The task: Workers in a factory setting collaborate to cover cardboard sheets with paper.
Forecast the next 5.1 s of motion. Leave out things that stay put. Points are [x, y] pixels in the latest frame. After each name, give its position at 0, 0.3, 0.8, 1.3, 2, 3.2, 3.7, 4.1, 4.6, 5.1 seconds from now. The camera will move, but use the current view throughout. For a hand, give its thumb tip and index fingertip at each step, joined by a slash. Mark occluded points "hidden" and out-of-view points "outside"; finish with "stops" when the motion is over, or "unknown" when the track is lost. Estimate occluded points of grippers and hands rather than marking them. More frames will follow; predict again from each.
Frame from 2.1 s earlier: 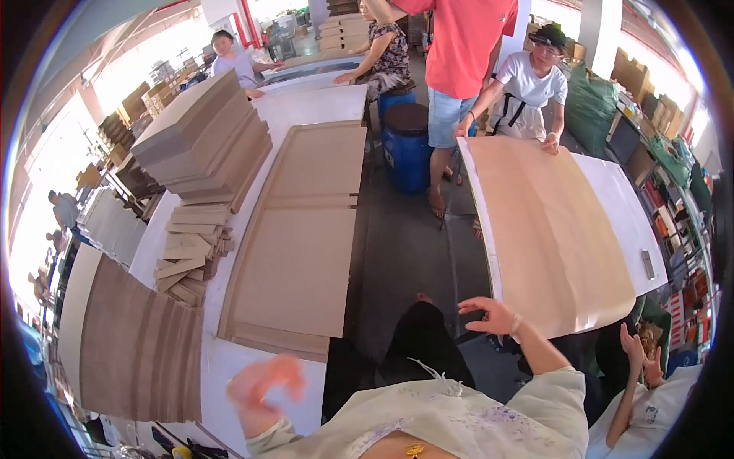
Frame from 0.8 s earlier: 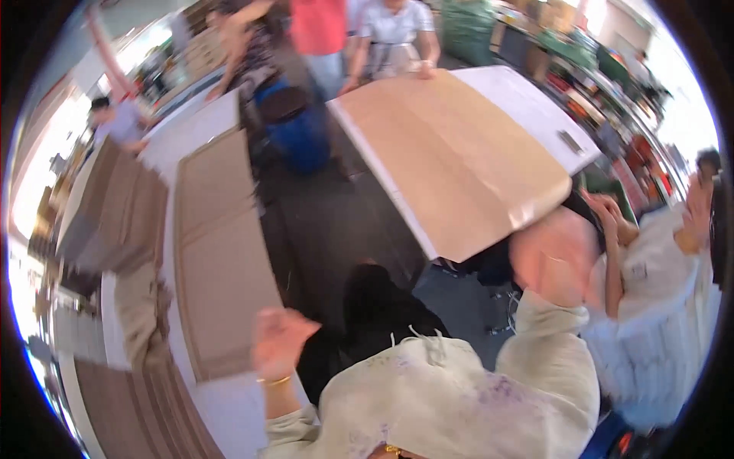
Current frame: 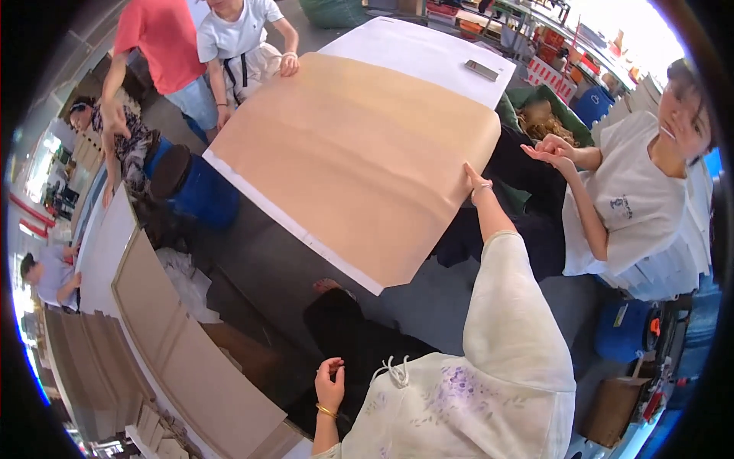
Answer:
large tan paper sheet: [342, 170] [347, 172] [352, 160] [377, 141] [356, 162] [352, 165] [341, 165] [345, 170] stops
left hand: [342, 367]/[339, 361] [350, 369]/[348, 362] [341, 375]/[337, 368] [334, 379]/[329, 373] [330, 367]/[328, 363] [323, 363]/[325, 361] [320, 367]/[320, 364] [320, 373]/[321, 371] [323, 375]/[324, 374] [331, 374]/[333, 371]
right hand: [461, 164]/[485, 181] [469, 157]/[492, 164] [482, 141]/[475, 143] [491, 142]/[493, 150] [483, 144]/[489, 147] [473, 149]/[480, 153] [479, 154]/[493, 154] [482, 165]/[496, 163] [475, 170]/[483, 157] [479, 169]/[484, 158]

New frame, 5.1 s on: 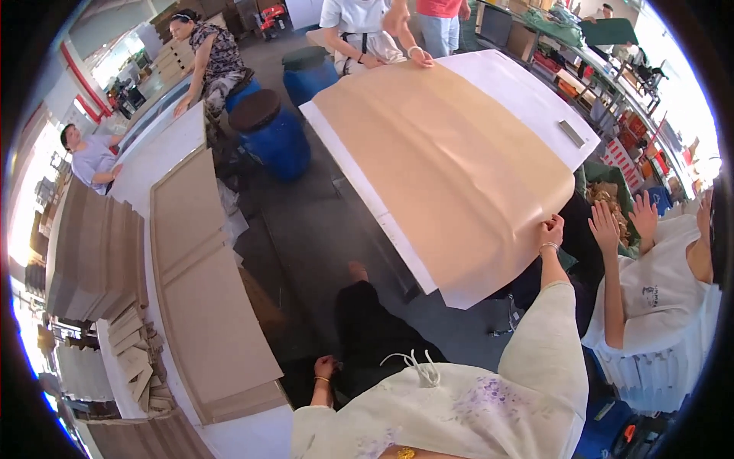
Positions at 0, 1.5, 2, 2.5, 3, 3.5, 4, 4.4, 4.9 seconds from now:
large tan paper sheet: [429, 177] [448, 175] [434, 174] [433, 172] [432, 176] [429, 167] stops
right hand: [545, 223]/[552, 215] [555, 223]/[553, 223] [542, 221]/[551, 231] [542, 224]/[557, 238] [551, 222]/[556, 232] [399, 240]/[399, 208] [375, 256]/[365, 228] stops

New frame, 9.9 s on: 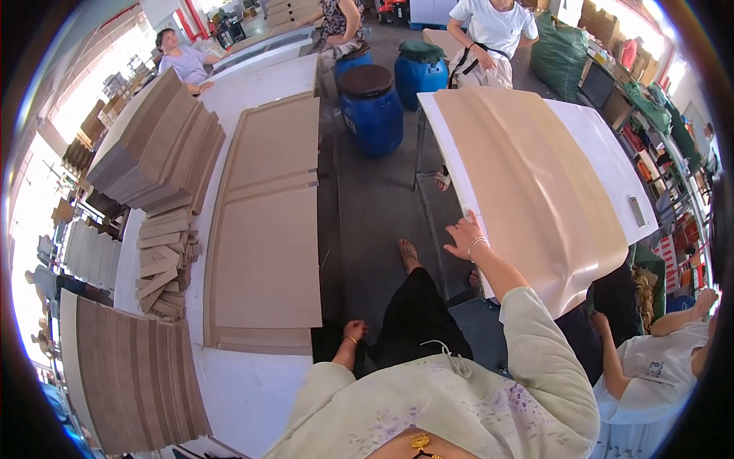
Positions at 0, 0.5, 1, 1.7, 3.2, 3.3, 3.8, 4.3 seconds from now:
left hand: [362, 319]/[365, 321] [362, 319]/[364, 320] [361, 318]/[364, 319] [361, 318]/[364, 320] [348, 318]/[349, 319] [356, 318]/[357, 318] [347, 326]/[349, 329] [356, 326]/[357, 324]
right hand: [447, 246]/[451, 229] [447, 246]/[453, 231] [447, 246]/[453, 232] [447, 246]/[453, 234] [590, 272]/[589, 280] [594, 302]/[590, 310] [582, 286]/[576, 287] [584, 291]/[587, 288]

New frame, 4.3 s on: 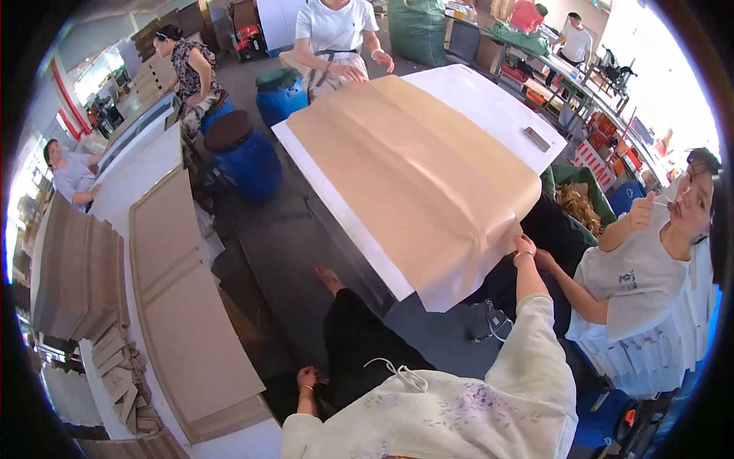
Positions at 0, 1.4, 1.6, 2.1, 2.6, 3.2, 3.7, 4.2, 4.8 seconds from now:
large tan paper sheet: [401, 189] [263, 202] [246, 220] [232, 247] [228, 271] [224, 287] [204, 305] stops
left hand: [312, 366]/[313, 364] [255, 344]/[235, 347] [237, 349]/[224, 351] [189, 370]/[174, 370] [192, 394]/[180, 398] [196, 402]/[192, 413] [191, 415]/[191, 426] stops
right hand: [515, 235]/[517, 231] [257, 347]/[237, 330] [247, 360]/[228, 336] [314, 320]/[321, 305] [342, 327]/[344, 313] [309, 328]/[313, 304] [271, 357]/[276, 334] stops

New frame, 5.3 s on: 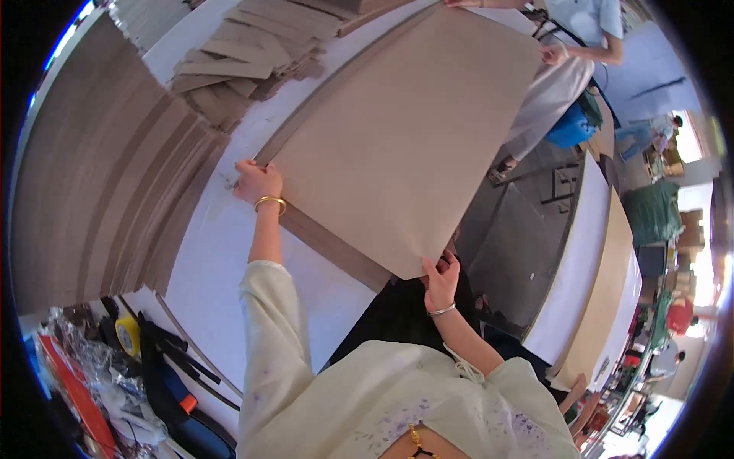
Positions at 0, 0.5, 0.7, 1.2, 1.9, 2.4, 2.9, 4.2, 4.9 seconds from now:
large tan paper sheet: [411, 132] [412, 130] [417, 130] [421, 133] [405, 125] [401, 125] [405, 106] [408, 133] [418, 139]
left hand: [267, 168]/[250, 165] [262, 167]/[244, 164] [262, 167]/[243, 165] [260, 167]/[244, 166] [261, 174]/[249, 171] [261, 181]/[249, 179] [262, 179]/[251, 178] [259, 178]/[247, 176] [262, 165]/[249, 163]
right hand: [426, 257]/[442, 250] [416, 258]/[432, 252] [415, 258]/[431, 253] [414, 257]/[428, 254] [470, 208]/[486, 196] [436, 106]/[446, 89] [320, 195]/[305, 160] [462, 132]/[471, 117] [382, 284]/[367, 248]

